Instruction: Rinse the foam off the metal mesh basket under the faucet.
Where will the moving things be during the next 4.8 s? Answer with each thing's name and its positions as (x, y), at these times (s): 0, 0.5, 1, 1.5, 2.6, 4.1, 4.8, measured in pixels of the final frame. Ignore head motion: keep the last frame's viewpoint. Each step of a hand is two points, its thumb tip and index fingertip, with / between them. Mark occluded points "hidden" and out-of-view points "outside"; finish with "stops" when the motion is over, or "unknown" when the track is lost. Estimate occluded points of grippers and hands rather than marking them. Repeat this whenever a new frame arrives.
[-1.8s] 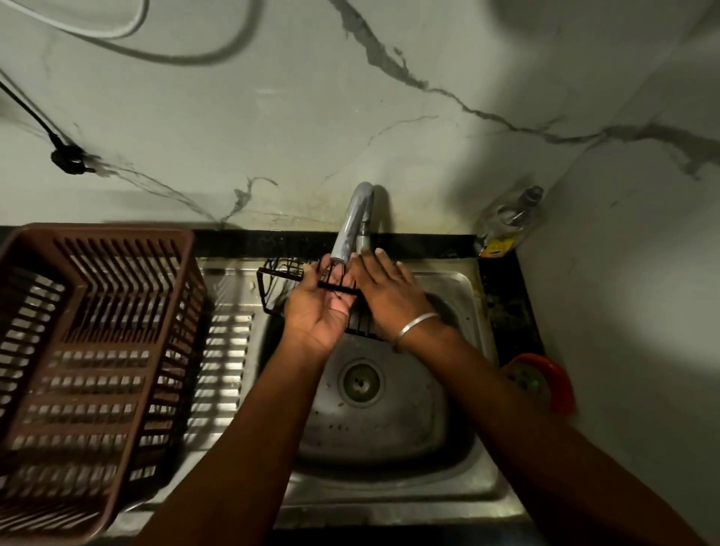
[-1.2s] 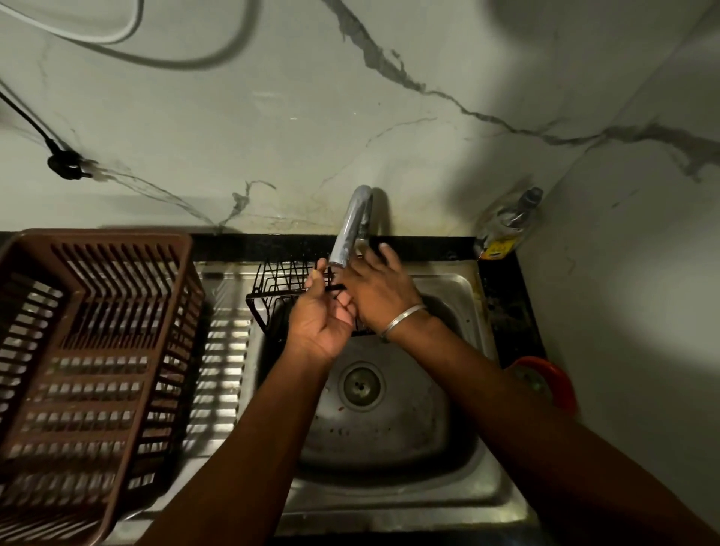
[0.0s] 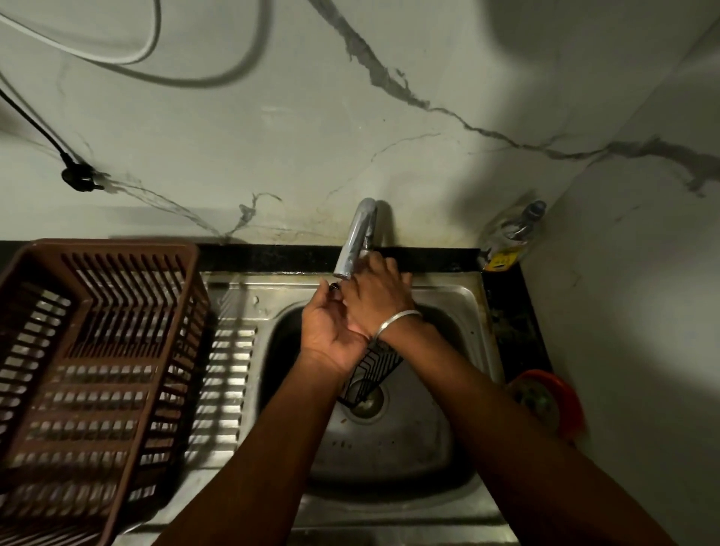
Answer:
black wire mesh basket: (362, 343) (356, 331) (329, 313) (349, 327) (341, 327) (346, 310) (326, 310)
left hand: (329, 280)/(360, 272) (316, 279)/(335, 274) (335, 279)/(362, 277) (322, 271)/(348, 268) (343, 280)/(360, 273) (333, 285)/(336, 274) (313, 286)/(332, 280)
right hand: (345, 276)/(350, 274) (342, 284)/(352, 279) (333, 274)/(343, 279) (353, 266)/(349, 260) (343, 272)/(342, 270) (355, 279)/(353, 271) (360, 278)/(359, 269)

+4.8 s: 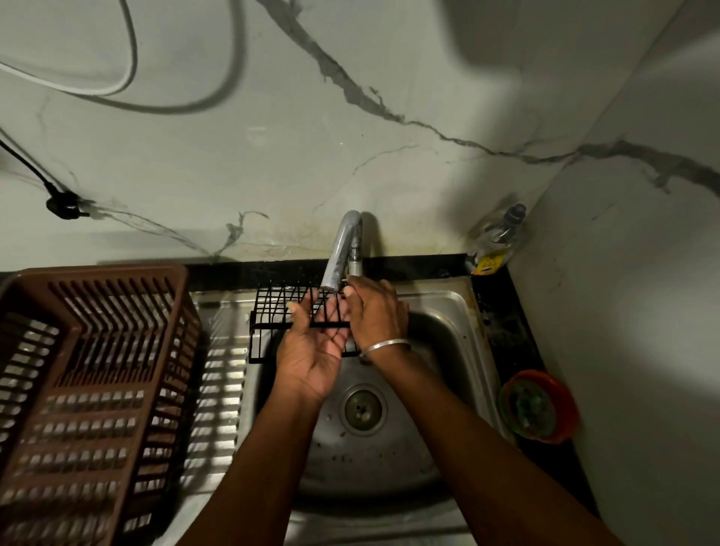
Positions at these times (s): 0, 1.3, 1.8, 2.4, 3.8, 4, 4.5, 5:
black wire mesh basket: (317, 323) (315, 342) (340, 347) (338, 367) (368, 364) (362, 360) (363, 352) (360, 343)
left hand: (302, 300)/(321, 293) (329, 315)/(344, 309) (316, 316)/(333, 305) (332, 334)/(325, 296) (314, 315)/(335, 321) (308, 313)/(324, 317) (310, 316)/(328, 314) (302, 313)/(318, 312)
right hand: (349, 290)/(348, 280) (329, 314)/(335, 302) (311, 320)/(327, 289) (314, 311)/(324, 293) (332, 332)/(364, 297) (317, 334)/(350, 292) (329, 344)/(337, 297) (325, 368)/(318, 318)

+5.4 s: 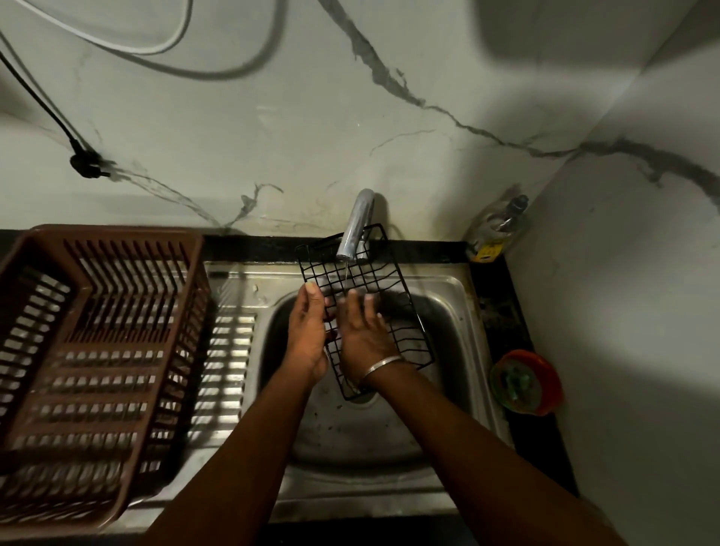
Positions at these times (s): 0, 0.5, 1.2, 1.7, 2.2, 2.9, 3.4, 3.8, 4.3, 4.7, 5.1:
black wire mesh basket: (366, 312) (357, 315) (372, 320) (369, 324) (361, 316) (365, 325) (377, 326) (376, 326) (368, 316) (366, 312) (361, 312)
left hand: (313, 278)/(323, 283) (310, 284)/(310, 287) (329, 293)/(330, 288) (324, 292)/(330, 293) (343, 326)/(325, 312) (333, 298)/(337, 304) (341, 323)/(345, 324) (341, 327)/(347, 327) (339, 320)/(340, 315) (336, 317)/(339, 312) (332, 322)/(335, 317)
right hand: (351, 345)/(346, 292) (354, 352)/(347, 300) (332, 310)/(325, 272) (347, 332)/(326, 289) (337, 335)/(370, 319) (369, 323)/(334, 301) (326, 307)/(340, 272) (335, 312)/(338, 274) (333, 329)/(324, 283) (343, 342)/(328, 296) (358, 352)/(339, 304)

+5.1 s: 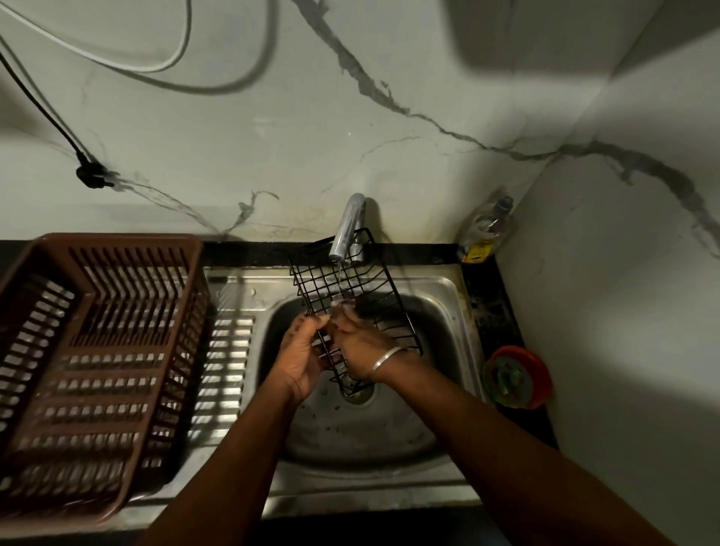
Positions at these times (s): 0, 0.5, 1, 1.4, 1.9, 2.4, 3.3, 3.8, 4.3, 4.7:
black wire mesh basket: (356, 312) (345, 302) (353, 304) (358, 306) (369, 307) (372, 308) (345, 312) (358, 305) (356, 322) (364, 331)
left hand: (327, 321)/(330, 317) (327, 315)/(322, 309) (346, 345)/(340, 325) (276, 297)/(292, 302) (306, 306)/(321, 307) (305, 305)/(320, 301) (282, 314)/(299, 314) (297, 319)/(310, 316) (299, 319)/(320, 328) (340, 322)/(327, 298)
right hand: (353, 351)/(334, 305) (357, 359)/(346, 314) (322, 324)/(366, 295) (345, 332)/(371, 282) (330, 330)/(351, 283) (333, 340)/(307, 296) (349, 329)/(351, 286) (315, 316)/(362, 276) (317, 323)/(344, 278) (339, 351)/(331, 305)

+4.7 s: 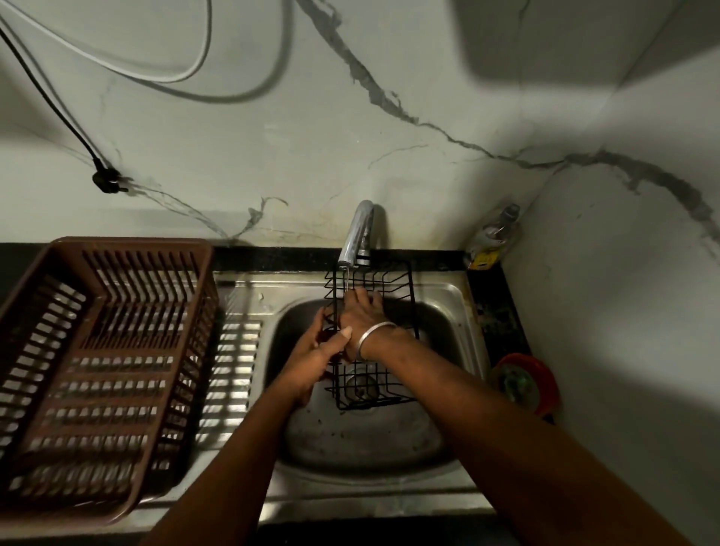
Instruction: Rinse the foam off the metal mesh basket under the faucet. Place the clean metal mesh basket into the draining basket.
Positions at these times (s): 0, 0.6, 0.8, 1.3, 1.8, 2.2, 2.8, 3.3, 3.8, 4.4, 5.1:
black wire mesh basket: (371, 337) (375, 329) (368, 322) (365, 314) (346, 311) (334, 310) (334, 321) (331, 331) (341, 351) (356, 355) (358, 342)
left hand: (348, 327)/(335, 303) (338, 327)/(343, 317) (333, 322)/(328, 312) (331, 318)/(314, 306) (325, 332)/(303, 308) (312, 341)/(296, 315) (309, 346)/(305, 315) (309, 350)/(298, 316) (313, 377)/(303, 338) (328, 393)/(298, 345) (271, 334)/(284, 334)
right hand: (346, 355)/(338, 309) (338, 318)/(345, 280) (340, 346)/(344, 296) (351, 372)/(344, 320) (371, 294)/(362, 286) (377, 238)/(363, 236) (366, 258)/(358, 256) (369, 263)/(354, 255) (397, 271)/(390, 270) (401, 320)/(393, 314) (465, 301)/(429, 327)

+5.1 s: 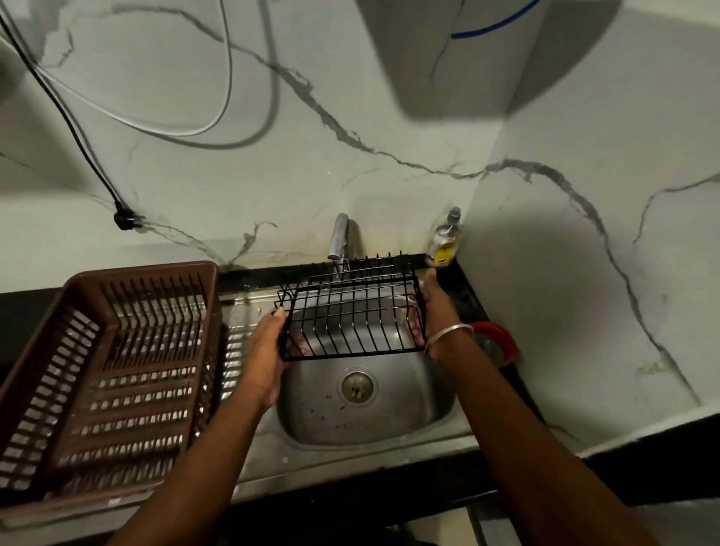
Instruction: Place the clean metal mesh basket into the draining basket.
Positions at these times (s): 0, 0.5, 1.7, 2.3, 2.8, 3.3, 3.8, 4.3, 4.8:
black wire mesh basket: (352, 312) (356, 293) (369, 312) (357, 312) (237, 315) (110, 356) (111, 378) (121, 384) (121, 384)
left hand: (283, 314)/(293, 315) (274, 280)/(285, 282) (291, 296)/(302, 303) (280, 310)/(296, 310) (150, 351)/(169, 351) (45, 414)/(52, 414) (112, 432)/(111, 417) (121, 432)/(120, 421) (113, 418)/(113, 407)
right hand: (427, 267)/(405, 296) (416, 248)/(408, 270) (431, 257)/(426, 277) (414, 261)/(413, 283) (289, 245)/(317, 231) (125, 277)/(142, 279) (115, 314)/(119, 315) (127, 318)/(129, 313) (144, 311)/(138, 307)

